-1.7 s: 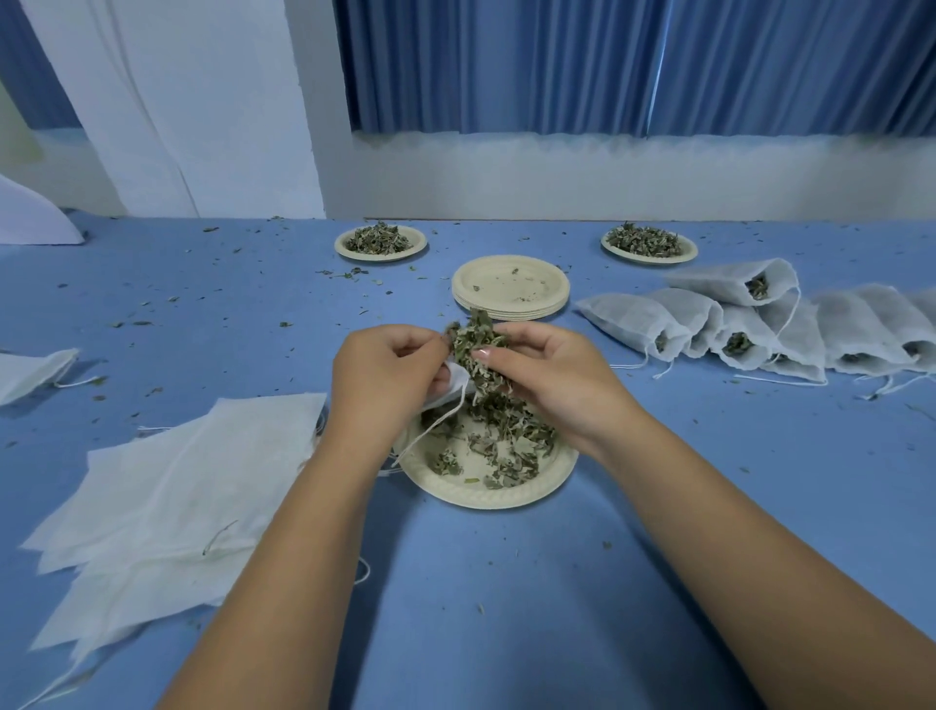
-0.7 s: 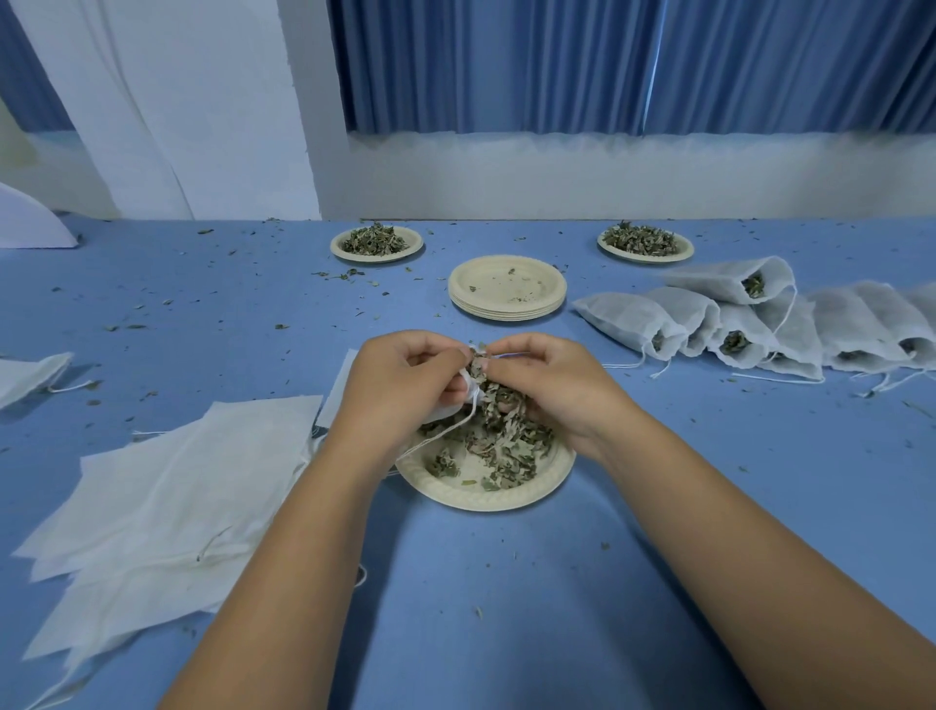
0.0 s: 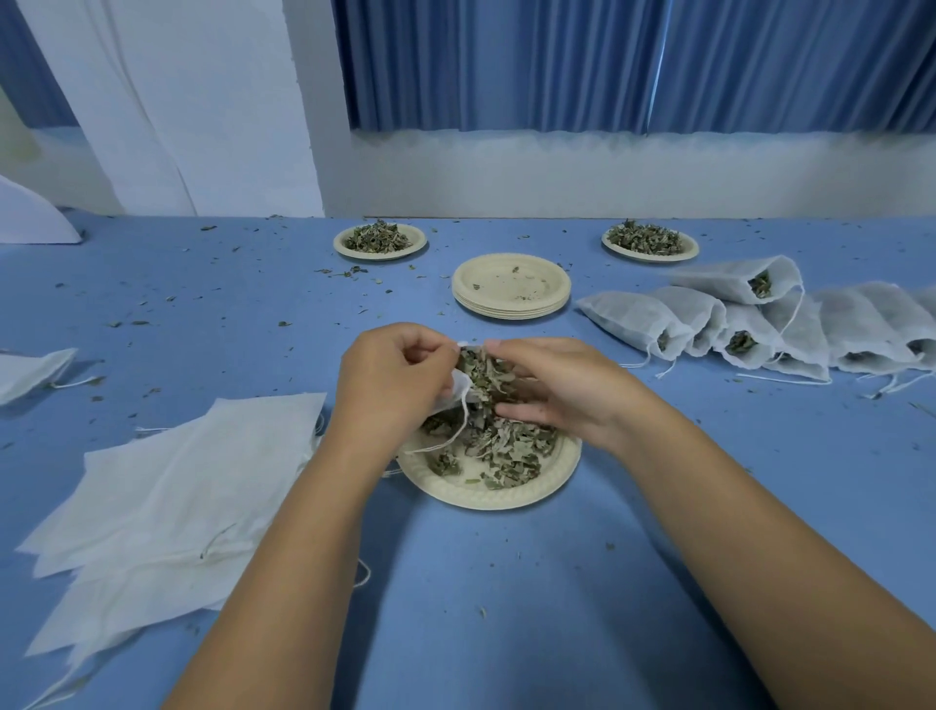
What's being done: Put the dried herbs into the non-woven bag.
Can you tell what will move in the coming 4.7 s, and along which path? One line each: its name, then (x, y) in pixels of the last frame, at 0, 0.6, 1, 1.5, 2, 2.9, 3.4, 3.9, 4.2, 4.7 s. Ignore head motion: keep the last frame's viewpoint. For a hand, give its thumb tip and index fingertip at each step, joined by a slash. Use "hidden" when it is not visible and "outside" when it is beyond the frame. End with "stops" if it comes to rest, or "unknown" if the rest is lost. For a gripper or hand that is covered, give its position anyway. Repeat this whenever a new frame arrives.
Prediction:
white non-woven drawstring bag: (450, 392) (455, 393) (459, 399) (451, 384) (455, 389) (457, 391) (434, 370) (405, 354) stops
bunch of dried herbs: (481, 375) (476, 371) (495, 390) (472, 355) (470, 355) (494, 443) (494, 443) (466, 425) (488, 424) (479, 414)
left hand: (445, 346)/(458, 352) (460, 345)/(468, 352) (468, 347)/(481, 354) (438, 334)/(450, 339) (444, 339)/(456, 342) (457, 342)/(470, 347) (414, 319)/(427, 323) (376, 302)/(392, 304) (368, 299)/(384, 295) (370, 303)/(384, 302)
right hand: (477, 349)/(478, 357) (484, 366)/(474, 353) (465, 366)/(465, 367) (477, 341)/(467, 345) (469, 365)/(480, 347) (458, 364)/(465, 363) (476, 354)/(464, 395) (457, 446)/(456, 447) (478, 452)/(467, 395) (477, 417)/(466, 404)

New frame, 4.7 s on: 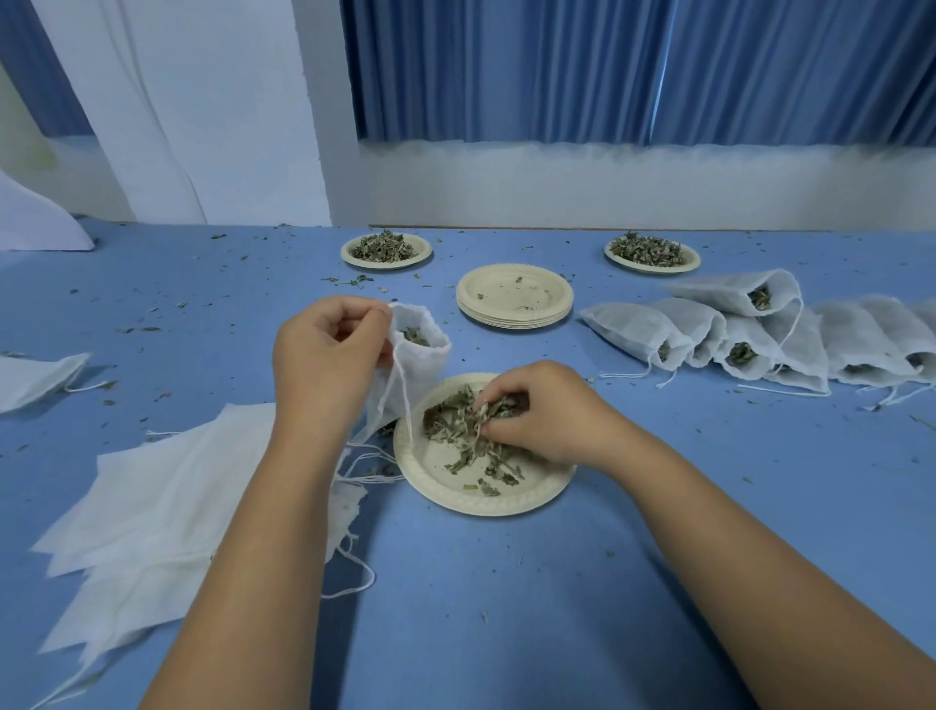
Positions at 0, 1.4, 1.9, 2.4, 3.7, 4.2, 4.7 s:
white non-woven drawstring bag: (408, 366) (361, 399) (442, 408) (459, 411) (461, 420) (445, 392) (440, 381)
bunch of dried herbs: (483, 422) (498, 407) (480, 394) (480, 408) (475, 449) stops
left hand: (378, 313)/(391, 312) (487, 379)/(485, 383) (459, 363)/(468, 365) (475, 374)/(479, 376) (489, 381)/(493, 377) (439, 343)/(447, 352) (411, 337)/(424, 342)
right hand: (480, 425)/(470, 412) (492, 408)/(479, 409) (477, 377)/(485, 360) (478, 386)/(488, 382) (473, 386)/(486, 383) (466, 362)/(486, 371) (456, 403)/(463, 398)

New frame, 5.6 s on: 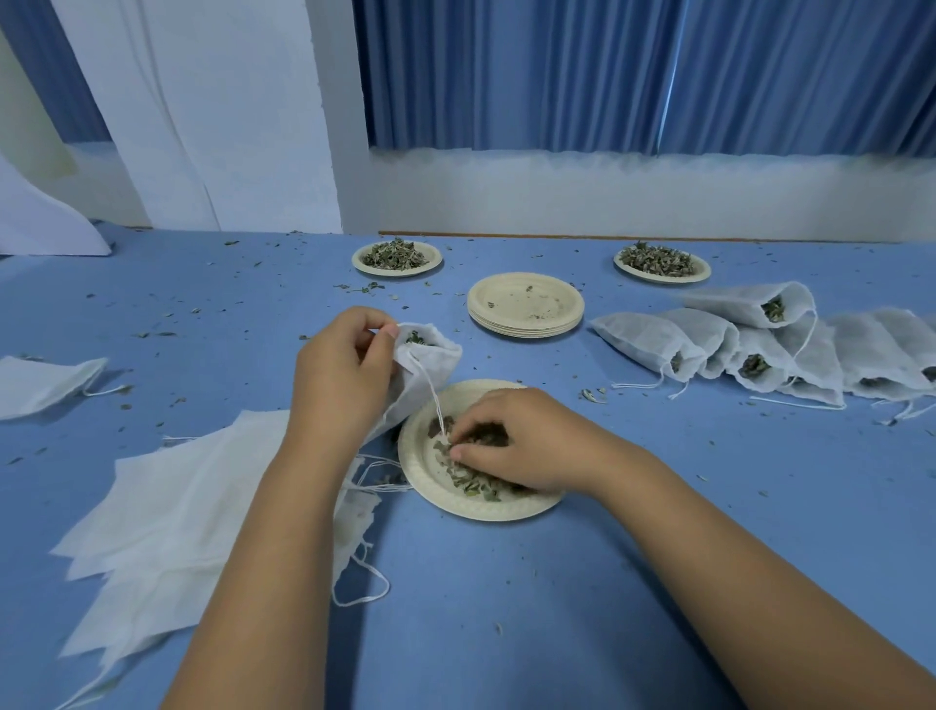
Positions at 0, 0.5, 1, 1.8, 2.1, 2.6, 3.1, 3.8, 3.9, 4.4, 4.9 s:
white non-woven drawstring bag: (415, 373) (423, 377) (414, 372) (467, 410) (475, 413) (470, 433) (467, 422) (468, 404) (472, 405) (480, 405) (463, 386)
bunch of dried herbs: (480, 447) (490, 451) (494, 455) (500, 381) (505, 384) (501, 395) (489, 388) (487, 389) (491, 393) (500, 398) (513, 489)
left hand: (387, 322)/(401, 331) (398, 331)/(412, 341) (386, 322)/(398, 330) (462, 354)/(472, 367) (467, 357)/(478, 375) (477, 369)/(484, 384) (463, 363)/(473, 379) (468, 356)/(479, 366) (474, 361)/(485, 372) (477, 363)/(487, 374) (455, 346)/(465, 359)
right hand: (450, 450)/(446, 438) (464, 470)/(459, 434) (469, 471)/(456, 462) (485, 376)/(476, 369) (491, 376)/(480, 371) (480, 403)/(481, 385) (491, 386)/(473, 370) (472, 385)/(491, 380) (477, 389)/(507, 380) (483, 379)/(501, 379) (480, 385)/(486, 384)

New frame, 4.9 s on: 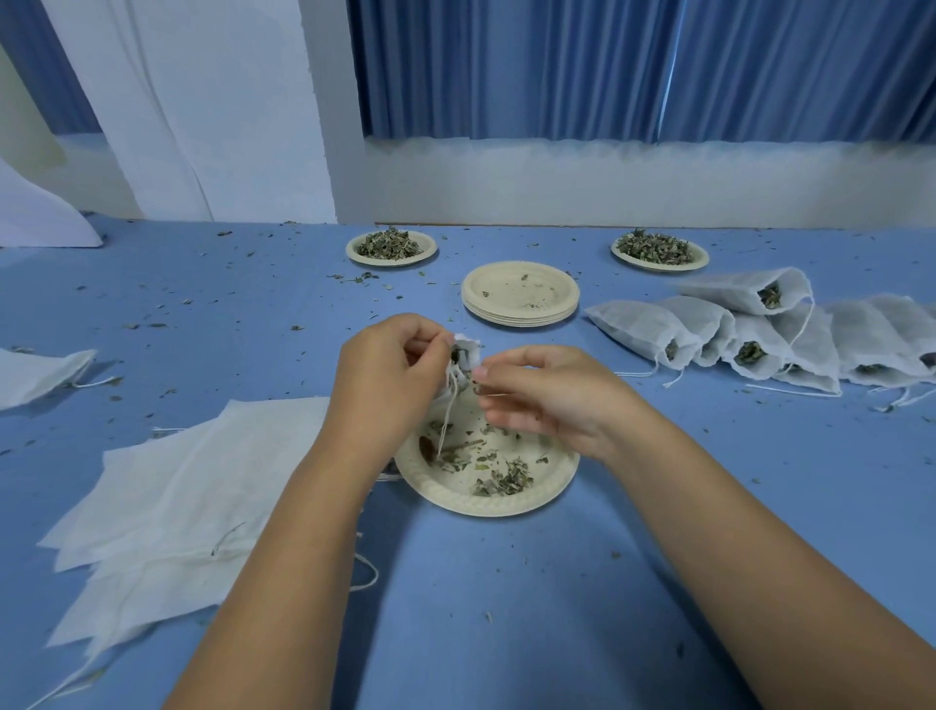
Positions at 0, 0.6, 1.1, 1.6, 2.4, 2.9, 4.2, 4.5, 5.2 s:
white non-woven drawstring bag: (453, 375) (458, 380) (459, 365) (432, 366) (405, 355) (409, 358) (428, 365) (428, 367) (441, 385)
bunch of dried herbs: (502, 477) (502, 477) (502, 477) (502, 477) (494, 471) (511, 473) (486, 444) (485, 447) (511, 364)
left hand: (445, 334)/(455, 347) (451, 336)/(465, 348) (444, 332)/(455, 340) (409, 322)/(423, 334) (374, 300)/(390, 309) (379, 303)/(395, 313) (407, 312)/(420, 325) (406, 315)/(419, 325) (435, 336)/(443, 346)
right hand: (470, 373)/(477, 373) (466, 355)/(454, 359) (449, 360)/(454, 391) (493, 372)/(495, 369) (461, 424)/(456, 424) (493, 457)/(465, 453) (513, 454)/(485, 411) (466, 474)/(442, 435) (495, 353)/(490, 350)

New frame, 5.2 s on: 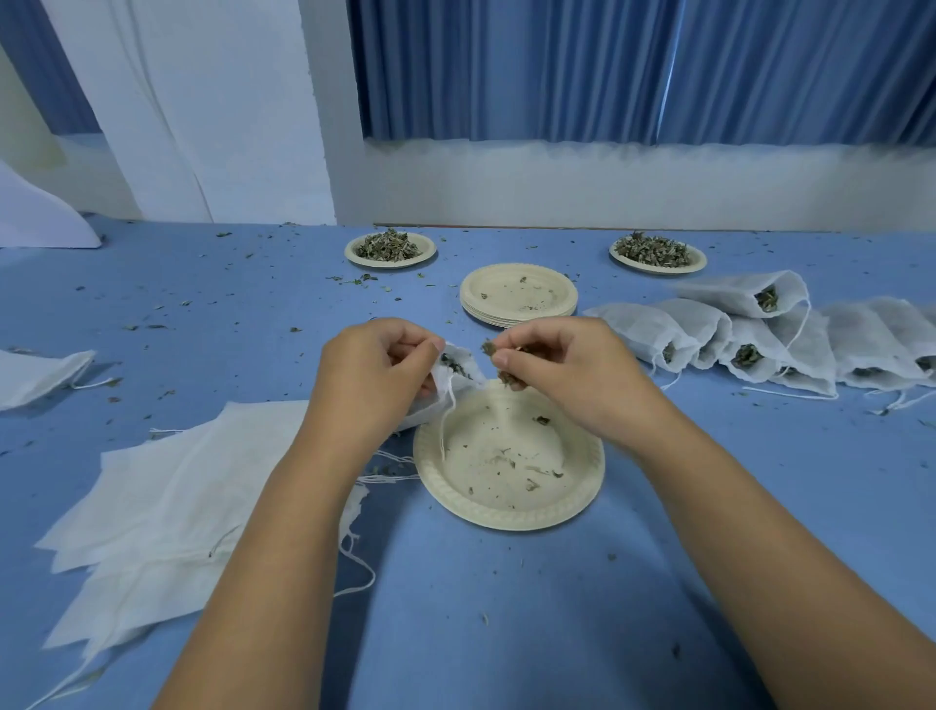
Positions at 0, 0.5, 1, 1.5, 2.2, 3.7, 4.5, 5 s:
white non-woven drawstring bag: (439, 386) (448, 400) (463, 405) (446, 398) stops
bunch of dried herbs: (509, 366) (478, 347) (471, 378) hidden hidden hidden hidden hidden
left hand: (433, 338)/(442, 348) (451, 342)/(462, 356) (461, 344)/(467, 361) (447, 332)/(457, 344) (439, 326)/(447, 339) (445, 331)/(458, 346) (438, 334)/(449, 346) (434, 330)/(444, 345)
right hand: (493, 355)/(488, 352) (474, 344)/(473, 332) (473, 397)/(463, 391) (461, 366)/(463, 355) (472, 336)/(466, 343) (461, 347)/(457, 378) (474, 357)/(465, 372) (559, 407)/(529, 408)

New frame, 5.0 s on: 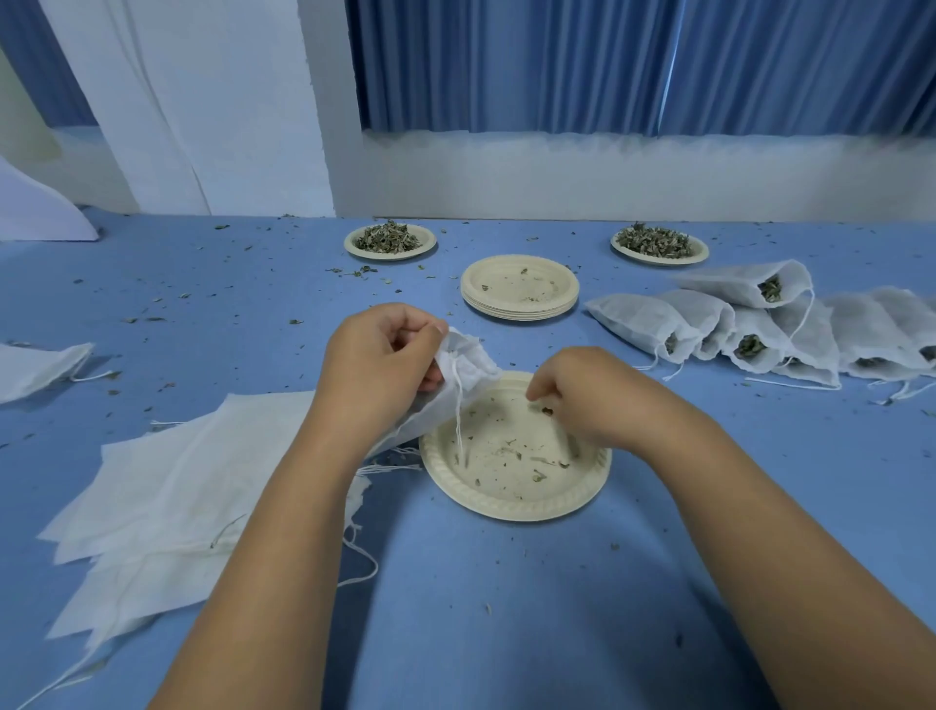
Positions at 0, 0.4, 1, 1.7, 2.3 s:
white non-woven drawstring bag: (443, 386) (443, 387) (450, 390) (532, 340) (683, 282)
left hand: (435, 320)/(445, 336) (435, 324)/(444, 339) (453, 324)/(460, 340) (526, 295)/(537, 308) (676, 293)/(677, 282)
right hand: (560, 399)/(530, 399) (507, 458)/(499, 439) (485, 343)/(500, 331) (536, 325)/(520, 344) (705, 285)/(695, 299)

